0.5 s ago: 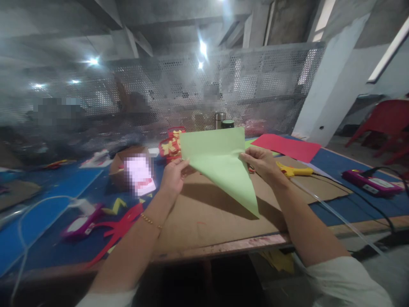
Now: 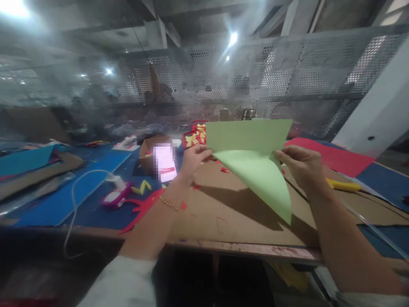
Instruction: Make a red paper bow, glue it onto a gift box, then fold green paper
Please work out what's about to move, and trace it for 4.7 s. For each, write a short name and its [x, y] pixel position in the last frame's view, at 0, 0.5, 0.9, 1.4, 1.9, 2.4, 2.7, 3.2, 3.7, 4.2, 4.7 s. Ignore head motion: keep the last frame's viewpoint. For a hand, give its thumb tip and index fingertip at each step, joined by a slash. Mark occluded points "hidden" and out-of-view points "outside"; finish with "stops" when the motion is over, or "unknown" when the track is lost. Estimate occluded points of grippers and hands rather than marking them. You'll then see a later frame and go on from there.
light green paper sheet: [253, 160] [239, 181] [234, 211] [235, 210] [236, 198] stops
left hand: [215, 151]/[211, 151] [199, 169]/[200, 170] [200, 198]/[202, 203] [187, 203]/[200, 205] [203, 194]/[194, 202] [204, 192]/[195, 201] [204, 192]/[195, 199] [206, 192]/[197, 197] stops
right hand: [272, 152]/[279, 160] [288, 178]/[276, 180] [269, 229]/[257, 223] [270, 230]/[268, 237] [258, 214]/[276, 233] [256, 209]/[270, 225] [257, 209]/[266, 224] [256, 209]/[265, 223] [256, 209]/[264, 222] stops

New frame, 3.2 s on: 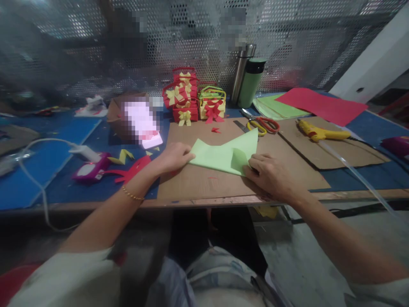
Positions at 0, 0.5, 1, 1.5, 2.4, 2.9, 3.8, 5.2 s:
left hand: [193, 156]/[183, 161] [193, 156]/[186, 161] [193, 157]/[188, 162] [192, 157]/[186, 160] [192, 156]/[187, 160] [192, 156]/[193, 155] [194, 160]/[194, 162] [216, 165]/[207, 161]

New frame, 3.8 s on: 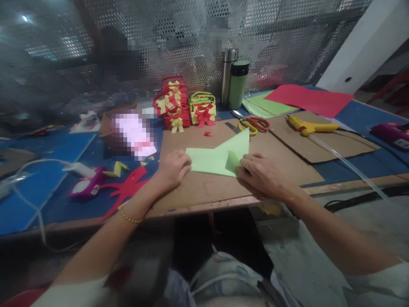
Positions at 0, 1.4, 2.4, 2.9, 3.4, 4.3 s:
left hand: [189, 166]/[189, 168] [211, 169]/[202, 166] [217, 167]/[205, 160] [218, 168]/[207, 159] [218, 168]/[206, 160] [216, 166]/[214, 166]
right hand: [240, 167]/[245, 176] [240, 167]/[244, 173] [254, 163]/[259, 171] [235, 178]/[225, 178] [242, 181]/[235, 182] [230, 173]/[230, 174]

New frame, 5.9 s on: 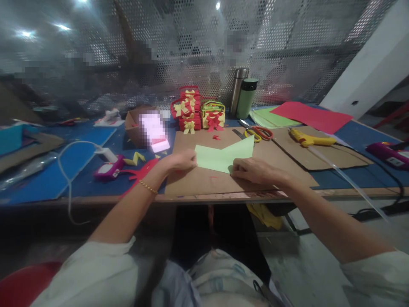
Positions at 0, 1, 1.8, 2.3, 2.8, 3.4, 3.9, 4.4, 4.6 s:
small knife: [238, 134] [238, 134] [238, 134] [238, 134] [238, 134] [238, 134] [242, 136] [257, 141] [256, 145]
left hand: [193, 167]/[192, 168] [190, 162]/[192, 162] [219, 182]/[217, 165] [220, 183]/[219, 167] [223, 184]/[216, 166] [220, 170]/[217, 175] [220, 162]/[216, 155] [222, 159]/[215, 149] [221, 158]/[213, 152]
right hand: [233, 173]/[236, 175] [231, 169]/[235, 173] [242, 169]/[244, 171] [247, 166]/[246, 171] [236, 187]/[231, 174] [254, 148]/[252, 153] [246, 138]/[244, 139] [265, 146]/[264, 152] [262, 150]/[265, 156]

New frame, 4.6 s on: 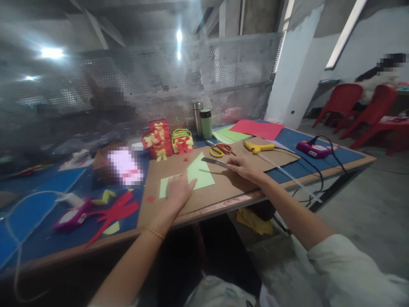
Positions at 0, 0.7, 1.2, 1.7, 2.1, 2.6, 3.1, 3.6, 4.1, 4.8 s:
small knife: [217, 163] [219, 176] [222, 180] [220, 183] [220, 183] [217, 185] [212, 188] [207, 190] [204, 190] [203, 192]
left hand: [193, 179]/[187, 175] [191, 179]/[184, 174] [192, 179]/[192, 177] [192, 180]/[193, 178] stops
right hand: [223, 165]/[229, 169] [222, 175]/[219, 177] [226, 180]/[217, 179] [229, 182]/[221, 182] [227, 182]/[218, 182] [225, 184]/[215, 182] [225, 185]/[215, 185] [221, 187]/[216, 188] [217, 188]/[213, 191] [216, 189]/[211, 191]

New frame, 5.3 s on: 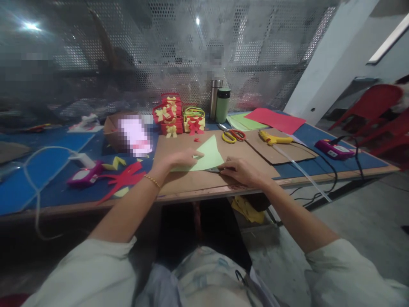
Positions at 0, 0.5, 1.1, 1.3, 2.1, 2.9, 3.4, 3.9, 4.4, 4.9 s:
small knife: [214, 170] [211, 170] [209, 170] [209, 171] [207, 171] [206, 171] [204, 171] [202, 171] [200, 171] [199, 171]
left hand: [193, 162]/[204, 157] [193, 162]/[203, 157] [193, 163]/[203, 157] [194, 164]/[203, 158] [195, 166]/[204, 156] [178, 169]/[189, 164] [179, 170]/[188, 164] [178, 170]/[189, 164] [176, 167]/[189, 164] [175, 168]/[189, 164]
right hand: [221, 171]/[215, 172] [219, 171]/[213, 172] [216, 172]/[210, 173] [217, 172]/[211, 173] [215, 173]/[209, 173] [212, 172]/[206, 172] [211, 171]/[205, 172] [209, 172]/[203, 172] [206, 172]/[201, 172] [205, 173]/[198, 172]

